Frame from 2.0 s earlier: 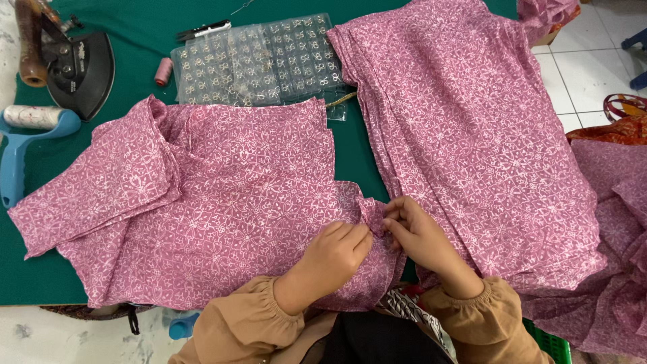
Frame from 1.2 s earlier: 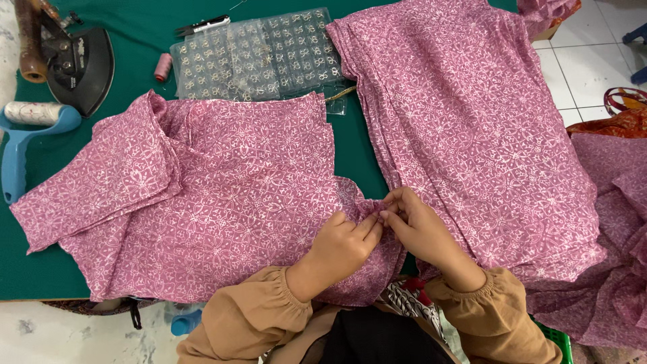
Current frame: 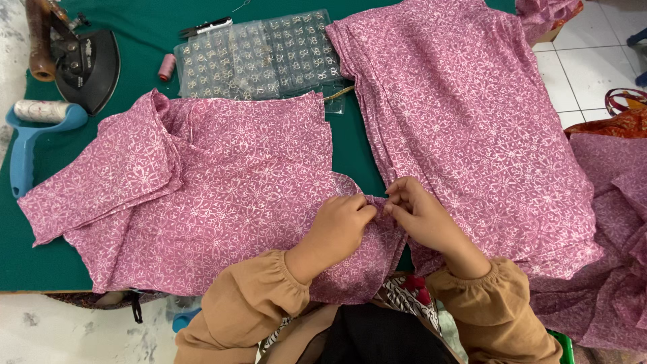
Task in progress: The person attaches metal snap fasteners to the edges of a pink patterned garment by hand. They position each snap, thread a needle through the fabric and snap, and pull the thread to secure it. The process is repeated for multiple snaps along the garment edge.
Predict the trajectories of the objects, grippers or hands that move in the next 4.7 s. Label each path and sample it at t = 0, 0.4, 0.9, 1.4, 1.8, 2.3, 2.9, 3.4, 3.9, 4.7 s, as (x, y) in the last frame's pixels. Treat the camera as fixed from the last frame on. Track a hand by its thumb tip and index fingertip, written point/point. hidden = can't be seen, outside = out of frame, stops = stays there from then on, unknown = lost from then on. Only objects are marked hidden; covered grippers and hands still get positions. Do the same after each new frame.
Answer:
left hand: (361, 222)/(372, 214) (372, 222)/(376, 217) (297, 229)/(301, 230) (161, 275)/(157, 274) (163, 273)/(153, 267) (354, 224)/(346, 206) (346, 231)/(341, 233) (355, 253)/(355, 244) (353, 259)/(353, 250) (361, 259)/(363, 255)
right hand: (388, 207)/(389, 193) (383, 211)/(382, 197) (381, 210)/(381, 199) (381, 206)/(381, 201) (386, 229)/(385, 226) (375, 225)/(370, 221) (371, 221)/(373, 215) (378, 220)/(375, 216) stops

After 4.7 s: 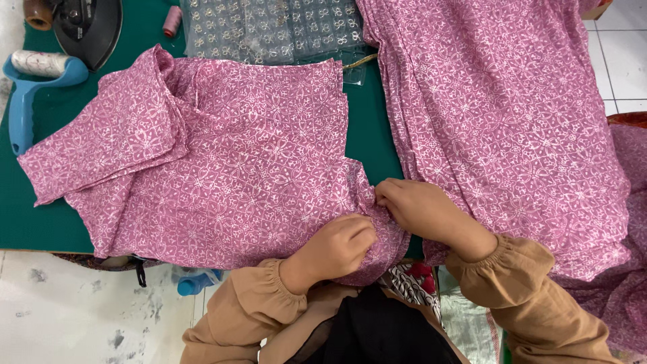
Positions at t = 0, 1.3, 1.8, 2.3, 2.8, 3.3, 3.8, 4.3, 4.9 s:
pink patterned garment: (258, 203) (258, 203) (260, 203) (262, 203) (258, 205) (258, 204) (270, 200) (289, 200) (296, 212)
small metal bow-shaped fastener: hidden hidden hidden hidden hidden hidden (375, 196) (353, 160) (358, 174)
left hand: (367, 243)/(370, 239) (366, 232)/(363, 231) (319, 272)/(317, 272) (336, 278)/(334, 270) (371, 235)/(366, 230) (367, 224)/(360, 222) (342, 164)/(342, 170) (330, 139)/(337, 128) (335, 173)/(336, 170)
right hand: (385, 201)/(382, 197) (387, 195)/(381, 174) (389, 191)/(383, 172) (385, 200)/(381, 170) (381, 199)/(377, 176) (387, 197)/(380, 171) (373, 197)/(370, 176) (355, 169)/(353, 155) (367, 174)/(362, 166)

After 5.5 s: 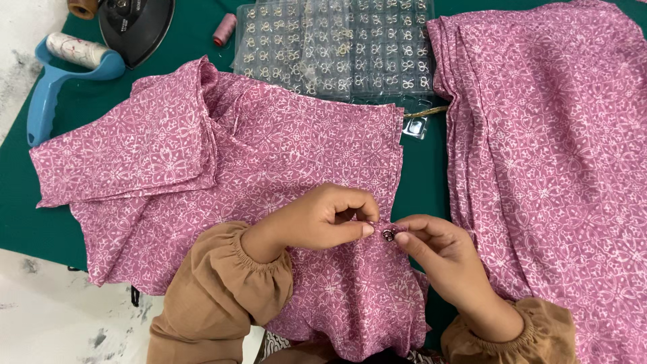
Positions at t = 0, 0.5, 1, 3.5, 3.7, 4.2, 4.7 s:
pink patterned garment: (318, 263) (319, 270) (319, 275) (336, 246) (342, 231) (344, 223) (338, 250)
small metal bow-shaped fastener: (389, 235) (388, 239) hidden hidden hidden (396, 185) (402, 195)
sewing needle with thread: hidden (374, 231) (381, 245) hidden hidden hidden (399, 175)
left hand: (369, 233)/(371, 228) (371, 237)/(375, 229) (369, 246)/(367, 243) outside (251, 100)/(258, 87) (373, 171)/(379, 163) (393, 191)/(390, 190)
right hand: (401, 240)/(394, 228) (397, 246)/(398, 231) (396, 254)/(402, 255) (400, 155)/(406, 153) (398, 157)/(404, 154) (393, 189)/(398, 185) (404, 203)/(408, 193)

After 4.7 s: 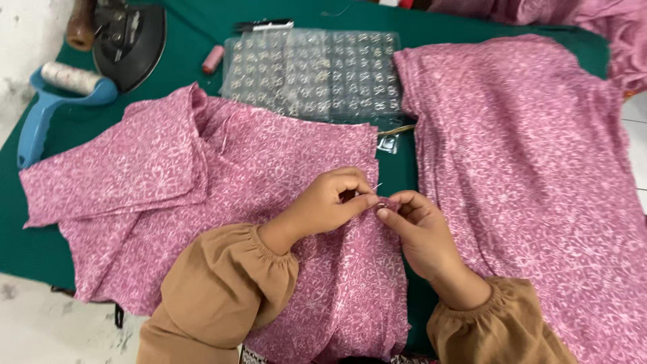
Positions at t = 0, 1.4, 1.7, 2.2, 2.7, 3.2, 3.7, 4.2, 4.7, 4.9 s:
small metal bow-shaped fastener: (382, 206) (377, 216) (376, 216) (375, 219) (374, 223) (375, 218) stops
sewing needle with thread: (378, 187) hidden hidden hidden (380, 199) (376, 204) (373, 203) stops
left hand: (373, 202)/(371, 201) (375, 205)/(363, 205) (375, 206)/(360, 206) (376, 208)/(362, 208) (376, 209)/(368, 208) (372, 217)/(360, 214) (354, 187)/(358, 188) (349, 190)/(358, 190) (347, 195)/(361, 194) (349, 196)/(363, 198)
right hand: (384, 213)/(387, 204) (389, 222)/(386, 210) (386, 223)/(386, 209) (380, 226)/(383, 210) (381, 231)/(378, 219) (384, 227)/(382, 218) stops

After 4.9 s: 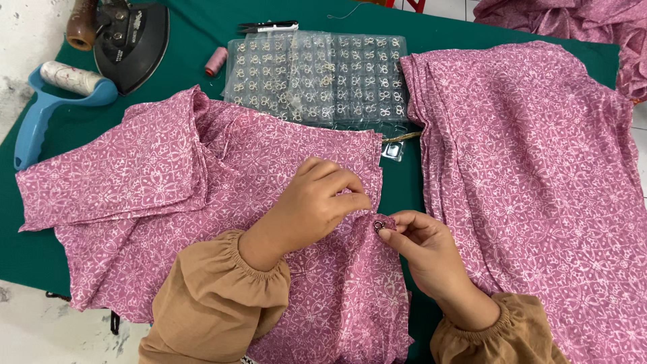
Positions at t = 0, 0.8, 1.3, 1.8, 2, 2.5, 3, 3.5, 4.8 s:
left hand: (352, 204)/(366, 207) (353, 208)/(366, 209) (359, 216)/(370, 215) (365, 219)/(370, 217) (365, 223)/(369, 222) (369, 227)/(370, 217) (373, 228)/(370, 218) (373, 218)/(363, 208) (369, 222)/(363, 220)
right hand: (387, 235)/(389, 227) (387, 234)/(389, 225) (386, 233)/(386, 224) (386, 232)/(386, 224) (386, 229)/(385, 223) (387, 225)/(385, 219) (386, 225)/(382, 216) (388, 223)/(383, 214) (391, 234)/(381, 229)

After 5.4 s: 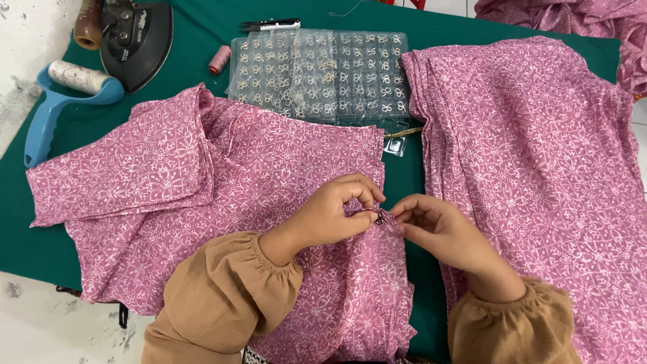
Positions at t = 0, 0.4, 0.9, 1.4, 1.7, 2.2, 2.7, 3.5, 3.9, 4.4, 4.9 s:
small metal bow-shaped fastener: (379, 218) (378, 220) (375, 217) (374, 219) (372, 219) (371, 219) (373, 222) (369, 215) (370, 204) (364, 191) (359, 183)
sewing needle with thread: hidden hidden hidden (381, 222) (378, 223) (382, 214) (387, 213) (388, 209) (441, 192) (620, 169) hidden
left hand: (372, 217)/(369, 214) (373, 217)/(368, 212) (370, 212)/(364, 212) (370, 214)/(366, 212) (367, 213)/(363, 211) (366, 214)/(362, 211) (368, 217)/(364, 214) (366, 209)/(358, 209) (365, 196)/(357, 198) (359, 185)/(353, 186) (355, 178)/(349, 180)
right hand: (400, 230)/(391, 215) (390, 231)/(385, 218) (388, 233)/(387, 215) (388, 229)/(385, 227) (387, 234)/(380, 230) (387, 233)/(387, 223) (386, 224)/(394, 213) (401, 215)/(400, 205) (461, 193)/(447, 185) (620, 168)/(624, 162) outside

